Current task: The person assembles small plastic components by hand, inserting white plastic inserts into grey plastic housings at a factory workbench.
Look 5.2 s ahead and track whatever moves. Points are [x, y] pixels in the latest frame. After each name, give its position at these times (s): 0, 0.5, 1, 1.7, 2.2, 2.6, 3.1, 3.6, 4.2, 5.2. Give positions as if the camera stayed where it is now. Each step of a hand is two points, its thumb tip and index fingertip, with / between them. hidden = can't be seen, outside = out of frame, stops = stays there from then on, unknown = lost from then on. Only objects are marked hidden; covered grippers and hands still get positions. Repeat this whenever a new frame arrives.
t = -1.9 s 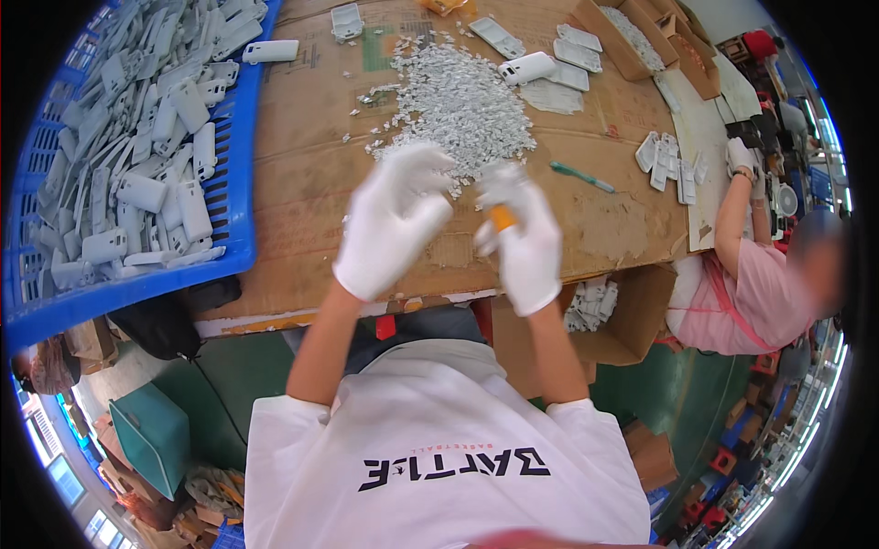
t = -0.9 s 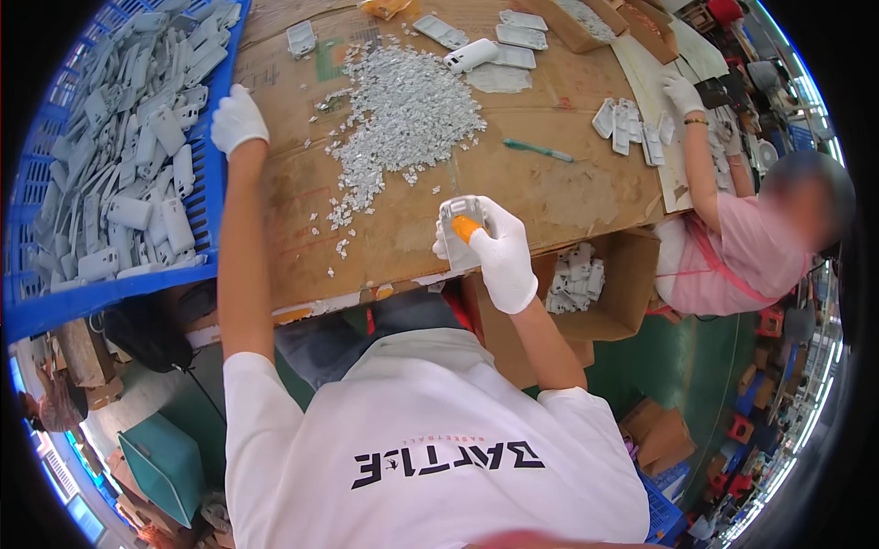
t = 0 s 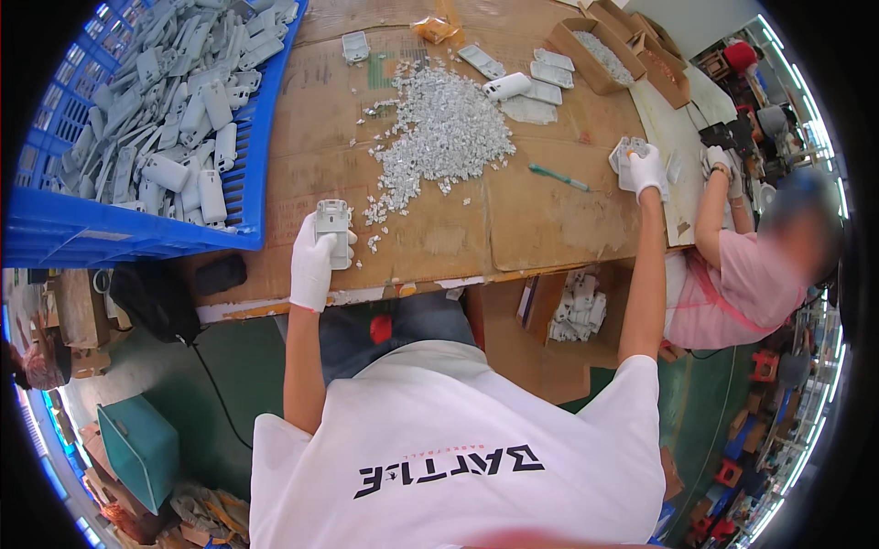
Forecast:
grey plastic housing: [332, 231] [363, 243] [372, 249] [394, 254] [394, 245] [380, 249] [399, 255] [390, 252] [398, 245] [416, 246]
left hand: [329, 241]/[333, 213] [360, 247]/[351, 204] [394, 249]/[381, 216] [400, 252]/[395, 219] [391, 237]/[391, 224] [379, 234]/[378, 223] [398, 238]/[394, 222] [395, 246]/[390, 231] [403, 239]/[398, 228] [404, 264]/[410, 224]
right hand: [632, 149]/[635, 145] [461, 203]/[465, 197] [396, 246]/[386, 231] [414, 233]/[402, 213] [413, 238]/[408, 227] [408, 250]/[400, 218] [424, 256]/[415, 224] [421, 258]/[411, 228] [426, 260]/[416, 231] [414, 250]/[413, 228]

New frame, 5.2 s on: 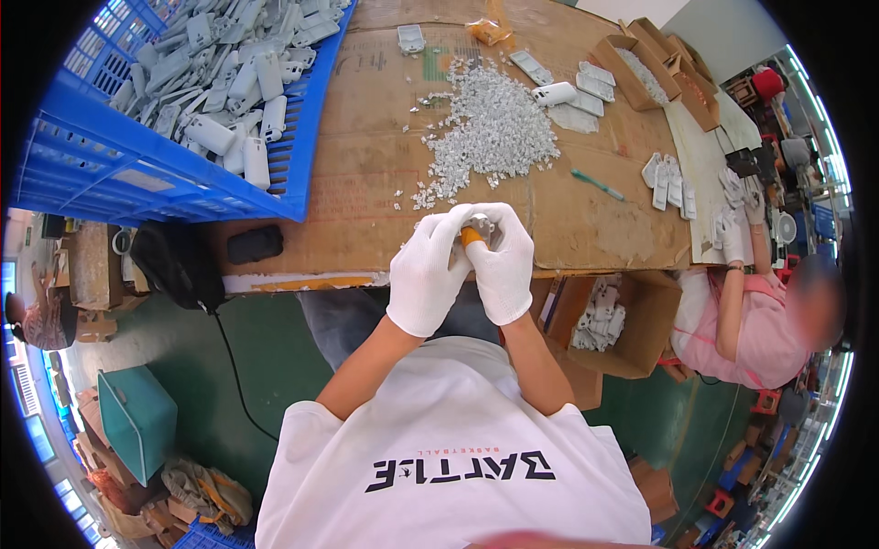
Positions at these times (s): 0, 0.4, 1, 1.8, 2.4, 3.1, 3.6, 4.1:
grey plastic housing: [475, 231] [485, 229] [641, 182] [645, 195] [645, 195] hidden hidden hidden
grey plastic housing: [411, 38] [411, 38] [411, 38] [384, 109] [365, 170] [365, 178] [372, 176] [371, 172]
teal pen-shaped tool: [597, 185] [597, 185] [597, 185] [597, 185] [596, 159] [572, 172] [578, 177] [584, 181]
left hand: [456, 249]/[470, 209] [467, 234]/[471, 193] [405, 67]/[414, 49] [381, 89]/[356, 81] [374, 177]/[351, 168] [367, 164]/[358, 159] [379, 175]/[367, 151] [378, 171]/[366, 143]
right hand: [468, 237]/[470, 215] [484, 247]/[500, 212] [618, 193]/[639, 190] [620, 198]/[629, 186] [601, 175]/[610, 176] [574, 183]/[570, 181] [442, 60]/[438, 62] [436, 63]/[435, 62]

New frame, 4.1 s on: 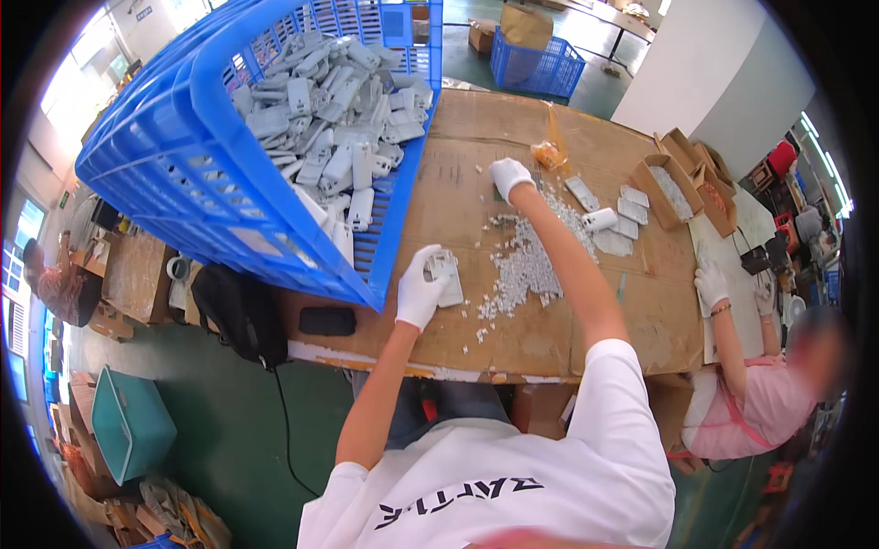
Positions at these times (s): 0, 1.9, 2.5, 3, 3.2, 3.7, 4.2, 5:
grey plastic housing: [445, 277] [480, 326] [503, 352] [517, 356] [549, 344] [633, 197] hidden hidden
heap of grey plastic housings: [319, 165] [319, 165] [319, 165] [319, 165] [319, 165] [319, 165] [277, 215] [343, 216]
left hand: [446, 274]/[438, 246] [470, 306]/[466, 298] [490, 339]/[492, 323] [502, 340]/[500, 339] [526, 342]/[528, 325] [465, 281]/[474, 271] [426, 282]/[416, 262] [451, 280]/[444, 262]
right hand: [501, 175]/[499, 174] [493, 332]/[490, 300] [510, 350]/[508, 326] [522, 356]/[522, 335] [551, 351]/[550, 334] [589, 208]/[592, 178] [244, 209]/[231, 190] [264, 210]/[246, 197]

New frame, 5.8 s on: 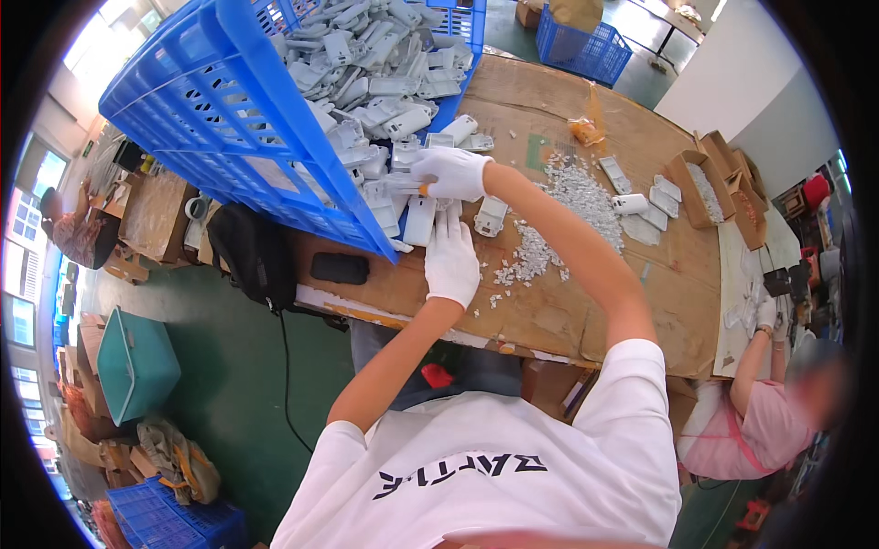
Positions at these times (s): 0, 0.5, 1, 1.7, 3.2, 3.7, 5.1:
grey plastic housing: hidden [442, 256] [448, 300] [461, 316] [494, 312] [512, 336] [538, 327]
left hand: [468, 246]/[457, 219] [453, 259]/[457, 241] [457, 310]/[455, 283] [456, 321]/[458, 285] [486, 302]/[487, 294] [507, 331]/[511, 318] [530, 342]/[531, 308]
right hand: [424, 191]/[423, 183] [501, 312]/[498, 292] [515, 289]/[509, 284] [504, 287]/[502, 281] [504, 326]/[509, 300] [517, 354]/[536, 316] [530, 349]/[529, 326]

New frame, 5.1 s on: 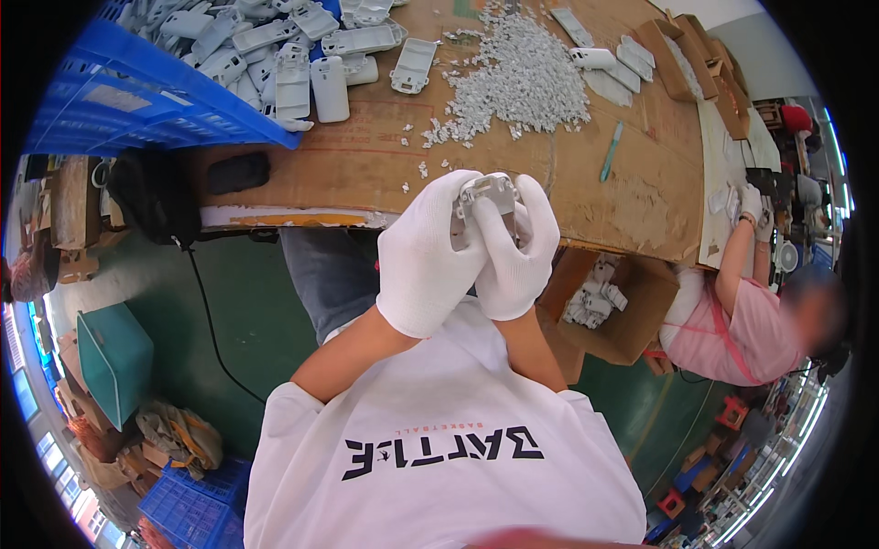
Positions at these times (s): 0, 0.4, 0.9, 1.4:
grey plastic housing: [486, 200] [482, 198] [490, 187] [662, 167]
left hand: [478, 220]/[472, 175] [470, 220]/[468, 180] [483, 200]/[480, 160] [447, 94]/[473, 66]
right hand: [481, 230]/[473, 200] [479, 229]/[467, 199] [483, 240]/[500, 207] [641, 180]/[654, 185]

